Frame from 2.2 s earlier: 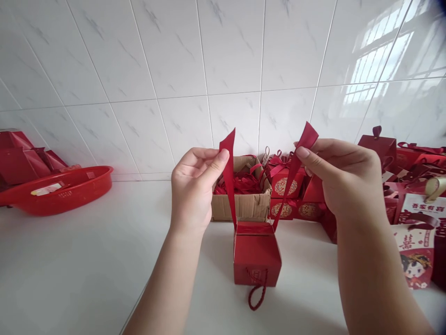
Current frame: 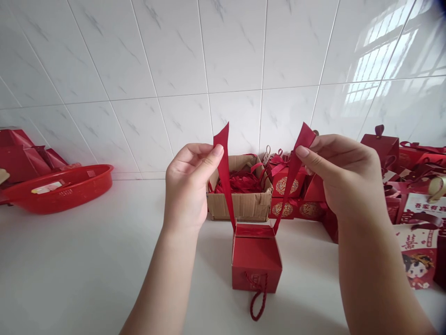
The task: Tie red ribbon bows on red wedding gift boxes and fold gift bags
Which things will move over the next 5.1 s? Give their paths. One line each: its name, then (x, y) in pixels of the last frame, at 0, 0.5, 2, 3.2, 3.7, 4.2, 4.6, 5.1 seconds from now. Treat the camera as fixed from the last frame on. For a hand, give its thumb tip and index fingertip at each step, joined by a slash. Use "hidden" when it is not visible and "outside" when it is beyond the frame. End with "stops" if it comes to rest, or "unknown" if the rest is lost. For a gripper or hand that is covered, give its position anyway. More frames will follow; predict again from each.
red square gift box with rope handle: (256, 262) (256, 262) (256, 262) (256, 262) (267, 283) (258, 265) stops
red satin ribbon: (255, 234) (255, 234) (256, 182) (259, 175) (258, 217) (253, 230) (256, 236) (254, 240)
left hand: (224, 149)/(215, 152) (229, 148)/(223, 150) (255, 175)/(263, 189) (252, 188)/(249, 177) (197, 221)/(197, 201) unknown
right hand: (299, 151)/(306, 154) (298, 149)/(304, 153) (272, 182)/(263, 183) (284, 178)/(276, 171) (326, 224)/(319, 225) (330, 260)/(329, 270) (339, 279)/(348, 290) (348, 281)/(355, 295)

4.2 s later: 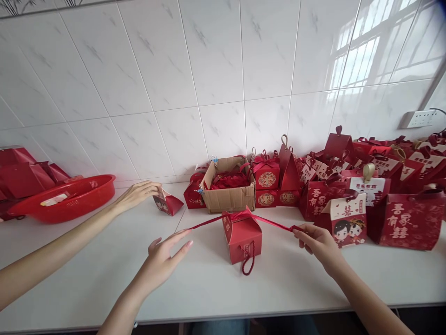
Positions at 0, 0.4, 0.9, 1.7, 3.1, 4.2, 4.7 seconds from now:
red satin ribbon: (240, 216) (242, 219) (241, 223) (242, 220) (241, 225) (244, 226) (249, 223)
right hand: (293, 229)/(294, 237) (301, 243)/(307, 249) (307, 243)/(312, 252) (262, 206)/(264, 222) unknown

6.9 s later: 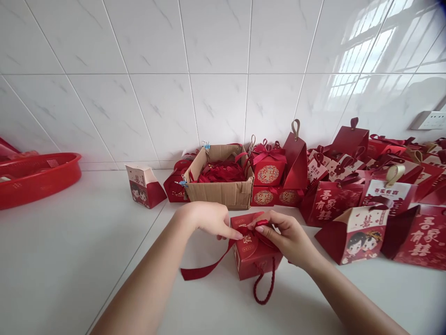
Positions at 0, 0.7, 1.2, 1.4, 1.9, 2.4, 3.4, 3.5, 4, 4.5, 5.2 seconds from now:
red square gift box with rope handle: (256, 249) (258, 249) (255, 249) (256, 249) (255, 251) (253, 252) (251, 256) (250, 255) (252, 263) (254, 267) (253, 262)
red satin ribbon: (252, 229) (264, 222) (256, 216) (253, 217) (254, 220) (249, 222) (250, 224) (251, 224) (252, 235) (252, 239) (245, 242)
left hand: (244, 240)/(218, 241) (273, 214)/(264, 217) (254, 189)/(252, 193) (255, 224)/(251, 220) (253, 224)/(250, 223) (249, 226)/(246, 228) (247, 234)/(247, 232) (247, 232)/(247, 230) (247, 232)/(249, 236) (249, 233)/(252, 238) (241, 223)/(240, 228)
right hand: (256, 225)/(252, 229) (257, 225)/(254, 231) (254, 223)/(251, 235) (255, 222)/(254, 240) (259, 219)/(268, 220) (254, 231)/(248, 224) (252, 228)/(248, 239) (254, 226)/(250, 236) (262, 235)/(252, 221) (261, 235)/(257, 238) (267, 243)/(243, 257)

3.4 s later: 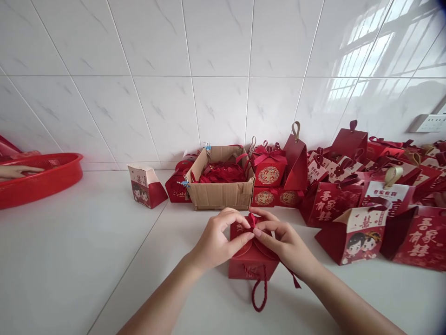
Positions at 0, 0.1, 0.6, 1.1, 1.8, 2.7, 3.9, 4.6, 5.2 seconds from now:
red square gift box with rope handle: (252, 255) (252, 254) (254, 262) (256, 265) (255, 261) (255, 262) (254, 266) stops
red satin ribbon: (252, 223) (252, 224) (253, 234) (254, 239) (247, 242) (249, 244) (245, 247) (252, 246) (254, 240)
left hand: (249, 234)/(249, 232) (249, 232)/(248, 230) (249, 231)/(251, 235) (250, 233)/(254, 238) (242, 223)/(242, 228) (249, 241)/(243, 248) (257, 238)/(247, 244) (258, 247)/(237, 245) (258, 234)/(240, 242)
right hand: (253, 228)/(250, 238) (255, 226)/(251, 236) (264, 234)/(254, 221) (263, 234)/(259, 237) (268, 242)/(245, 256) (267, 241)/(246, 258) (267, 246)/(243, 260) (270, 230)/(267, 234) (268, 225)/(266, 228)

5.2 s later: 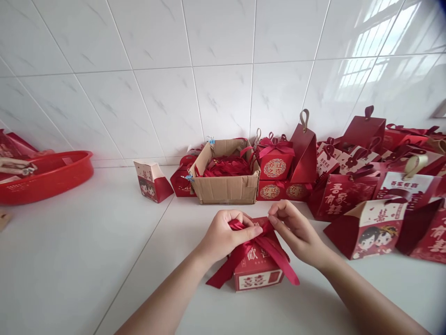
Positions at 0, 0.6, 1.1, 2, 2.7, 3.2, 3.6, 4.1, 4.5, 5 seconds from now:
red square gift box with rope handle: (256, 260) (257, 257) (259, 259) (263, 260) (261, 257) (255, 261) (254, 258) (256, 261) (254, 256) (249, 244)
red satin ribbon: (259, 234) (258, 234) (256, 238) (263, 240) (258, 235) (258, 234) (260, 234) (261, 241) (259, 235) (242, 223)
left hand: (263, 227)/(244, 235) (263, 235)/(244, 237) (238, 200)/(243, 233) (238, 205)/(255, 243) (244, 210)/(258, 231) (260, 232)/(253, 237) (260, 231)/(255, 233) (264, 240)/(246, 241) (260, 236)/(244, 236) (232, 200)/(235, 205)
right hand: (273, 218)/(271, 221) (275, 215)/(278, 215) (276, 212)/(270, 206) (275, 210)/(270, 206) (277, 209)/(272, 207) (274, 217)/(269, 213) (277, 212)/(286, 235) (271, 220)/(287, 236) (269, 216)/(283, 231) (254, 251)/(252, 234)

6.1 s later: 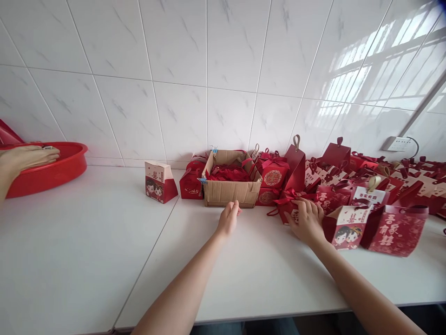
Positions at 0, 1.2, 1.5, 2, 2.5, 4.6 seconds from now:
small red gift box with gold emblem: (191, 184) (191, 184) (191, 184) (191, 184) (179, 196) (192, 188)
left hand: (237, 199)/(240, 212) (186, 192)/(188, 190) (193, 199)/(185, 189) (190, 194)/(188, 190) (161, 189)/(161, 188) unknown
right hand: (289, 212)/(292, 203) (246, 220)/(240, 216) (245, 223)/(239, 218) (244, 225)/(237, 220) stops

